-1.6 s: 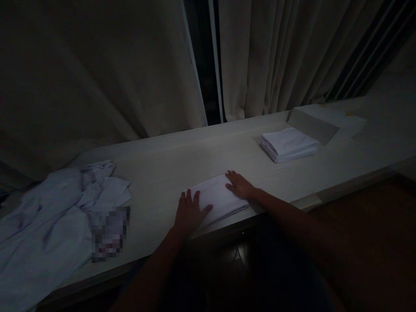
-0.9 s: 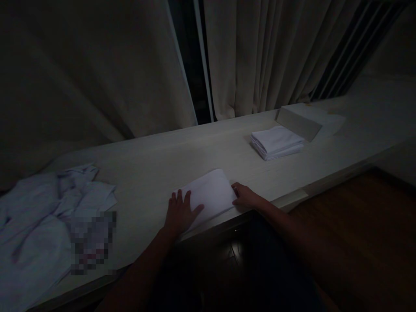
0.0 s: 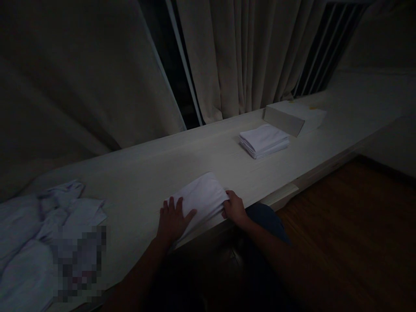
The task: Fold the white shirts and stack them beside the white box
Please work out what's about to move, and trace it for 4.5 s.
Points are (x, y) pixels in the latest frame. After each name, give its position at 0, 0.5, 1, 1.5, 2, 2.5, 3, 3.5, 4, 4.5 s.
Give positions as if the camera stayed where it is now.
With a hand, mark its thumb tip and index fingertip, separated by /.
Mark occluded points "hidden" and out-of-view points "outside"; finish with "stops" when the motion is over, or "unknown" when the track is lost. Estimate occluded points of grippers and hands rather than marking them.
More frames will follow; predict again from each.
folded white shirt: (200, 202) (199, 201) (198, 202) (197, 201) (197, 200) (198, 200) (195, 202) (194, 203) (196, 194) (196, 189)
right hand: (225, 202)/(222, 195) (224, 197)/(223, 198) (221, 198)/(223, 199) (222, 198)/(223, 200) (219, 192)/(221, 196) (221, 197)/(222, 198) (200, 192)/(206, 176) (199, 193)/(207, 179) (200, 186)/(204, 173) (198, 182)/(203, 170)

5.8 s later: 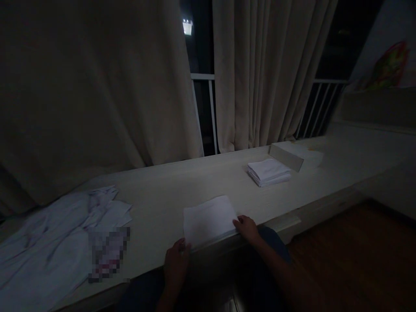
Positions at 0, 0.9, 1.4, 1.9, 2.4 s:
folded white shirt: (209, 220) (231, 224) (267, 162) (268, 165) (270, 164)
left hand: (189, 244)/(185, 240) (214, 237)/(213, 231) (260, 170)/(256, 167) (260, 173)/(258, 176) (264, 173)/(259, 166)
right hand: (235, 220)/(236, 221) (256, 226)/(254, 224) (285, 162)/(287, 161) stops

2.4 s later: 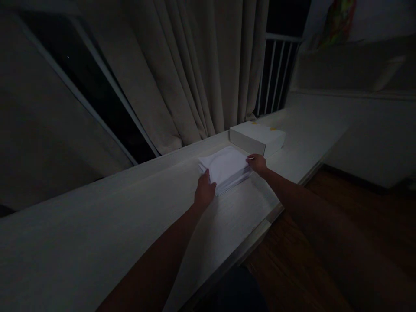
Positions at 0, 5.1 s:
left hand: (217, 184)/(209, 172) outside
right hand: (247, 160)/(249, 158) (198, 284)/(199, 281)

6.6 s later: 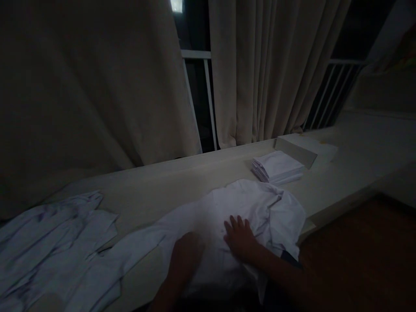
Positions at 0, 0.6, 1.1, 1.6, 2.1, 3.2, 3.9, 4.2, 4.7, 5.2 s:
white collared shirt: (214, 243) (212, 250) (204, 251) (205, 244) (206, 244) (209, 247) (208, 234) (206, 237) (211, 239) (211, 244)
left hand: (203, 242)/(201, 236) (195, 220)/(193, 218) (188, 216)/(187, 223) unknown
right hand: (226, 237)/(225, 222) (215, 204)/(214, 199) (212, 208)/(212, 210) (211, 204)/(210, 206) (211, 215)/(210, 216) (220, 207)/(220, 209) (227, 182)/(227, 180) (225, 184)/(225, 182) (216, 201)/(214, 197) (231, 198)/(232, 196)

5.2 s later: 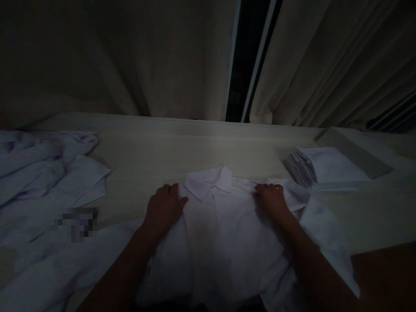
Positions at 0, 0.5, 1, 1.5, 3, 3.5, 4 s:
white collared shirt: (220, 247) (224, 254) (219, 252) (223, 256) (230, 259) stops
left hand: (186, 197)/(179, 186) (188, 199)/(192, 198) (175, 197)/(170, 193) (181, 197)/(189, 187) (219, 206)/(218, 214) (203, 194)/(197, 180) (202, 204)/(201, 199)
right hand: (258, 194)/(257, 191) (257, 192)/(252, 183) (240, 195)/(244, 195) (244, 197)/(238, 191) (231, 206)/(229, 195) (252, 188)/(250, 184) (268, 189)/(265, 182)

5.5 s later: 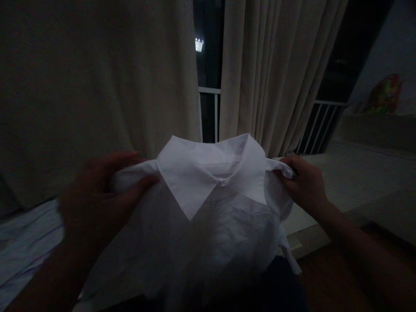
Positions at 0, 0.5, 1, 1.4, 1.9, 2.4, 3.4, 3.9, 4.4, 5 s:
white collared shirt: (208, 247) (203, 259) (204, 226) (205, 237) (209, 243) (207, 241) (206, 244) stops
left hand: (152, 182)/(140, 162) (135, 204)/(135, 207) (169, 179)/(165, 181) (193, 217)/(190, 211) (202, 250)/(195, 239) (200, 225)/(196, 214) (200, 223)/(199, 213) (189, 219)/(186, 211) (165, 217)/(163, 220) (166, 216)/(162, 219)
right hand: (275, 174)/(273, 170) (267, 190)/(267, 195) (229, 169)/(229, 170) (217, 209)/(218, 202) (221, 233)/(223, 227) (208, 218)/(205, 213) (204, 210)/(204, 212) (211, 208)/(210, 204) (232, 203)/(233, 204) (231, 202)/(234, 204)

